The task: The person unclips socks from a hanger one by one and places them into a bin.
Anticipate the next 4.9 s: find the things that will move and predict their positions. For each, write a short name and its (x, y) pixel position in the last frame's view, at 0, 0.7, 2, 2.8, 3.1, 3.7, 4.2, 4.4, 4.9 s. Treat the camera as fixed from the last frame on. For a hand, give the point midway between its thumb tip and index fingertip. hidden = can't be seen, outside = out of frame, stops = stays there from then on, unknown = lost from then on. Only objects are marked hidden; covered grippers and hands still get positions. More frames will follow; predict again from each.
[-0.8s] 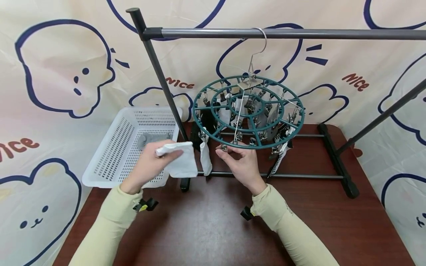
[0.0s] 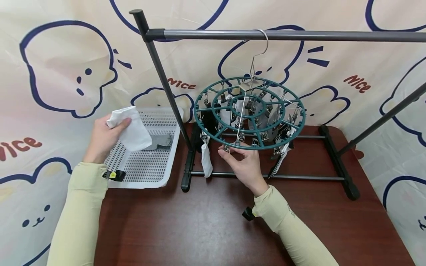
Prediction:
white sock: (134, 129) (119, 138) (149, 163) (151, 159) (152, 161) (153, 160) (150, 159) stops
left hand: (125, 117) (112, 127) (158, 154) (160, 162) (160, 161) (161, 158) (162, 150) (164, 151) (190, 154)

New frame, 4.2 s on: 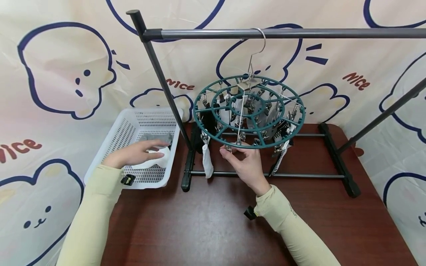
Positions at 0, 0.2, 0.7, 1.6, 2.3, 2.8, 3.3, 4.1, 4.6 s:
left hand: (162, 150) (164, 151) (190, 154) (206, 162) (205, 161) (204, 162) (200, 169) (203, 170) (201, 173)
right hand: (217, 150) (217, 150) (219, 151) (222, 151) (218, 166) (198, 161) (199, 141) stops

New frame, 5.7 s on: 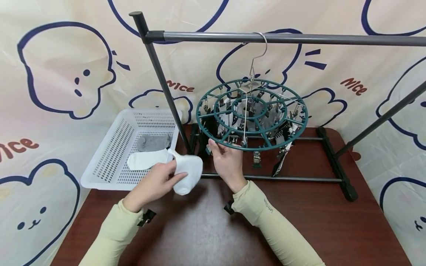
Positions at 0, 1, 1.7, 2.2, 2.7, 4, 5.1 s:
white sock: (187, 171) (125, 133) (145, 148) (151, 158) (152, 158) (143, 160) (143, 160)
left hand: (178, 176) (119, 136) (137, 148) (142, 162) (143, 164) (154, 142) (200, 152)
right hand: (204, 140) (202, 141) (203, 143) (203, 144) (203, 143) (202, 145) (225, 158)

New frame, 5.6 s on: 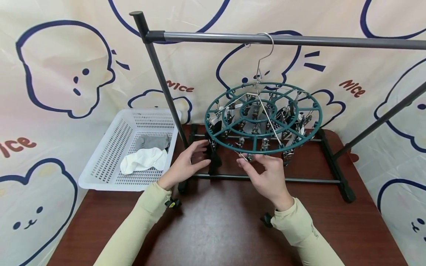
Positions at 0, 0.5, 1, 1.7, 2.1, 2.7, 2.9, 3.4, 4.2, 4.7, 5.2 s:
black sock: (214, 158) (216, 160) (210, 168) (205, 162) (201, 161) (201, 161) (200, 161) (199, 162) (195, 178) (178, 171) (150, 148)
round teal clip hanger: (262, 116) (263, 116) (261, 115) (256, 115) stops
left hand: (204, 150) (212, 149) (206, 153) (202, 156) (200, 156) (200, 158) (200, 158) (199, 159) (197, 171) (178, 162) (146, 143)
right hand: (235, 160) (233, 160) (227, 156) (214, 144) (201, 138) (190, 134) (189, 134) (189, 135) (192, 132) stops

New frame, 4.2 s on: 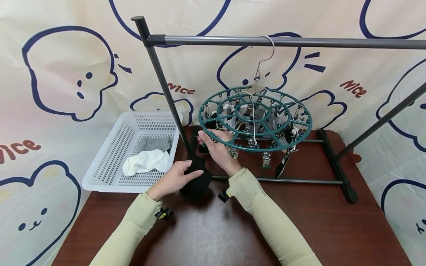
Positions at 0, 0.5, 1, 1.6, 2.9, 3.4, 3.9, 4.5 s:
black sock: (196, 180) (180, 172) (152, 150) (149, 139) (156, 152) (156, 153) stops
left hand: (198, 173) (179, 163) (148, 144) (144, 130) (150, 139) (149, 141) (153, 148) (156, 152)

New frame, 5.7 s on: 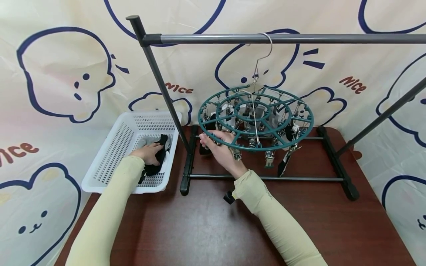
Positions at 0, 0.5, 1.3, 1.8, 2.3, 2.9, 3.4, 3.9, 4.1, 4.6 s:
round teal clip hanger: (256, 116) (255, 116) (256, 117) (249, 116) (247, 115) (251, 112) (253, 113) (262, 113) (262, 114) (257, 113)
left hand: (156, 154) (159, 146) (156, 181) stops
right hand: (195, 136) (196, 136) (197, 139) (197, 143) (177, 183) (203, 133) (220, 144) (241, 152) (245, 152) (252, 152)

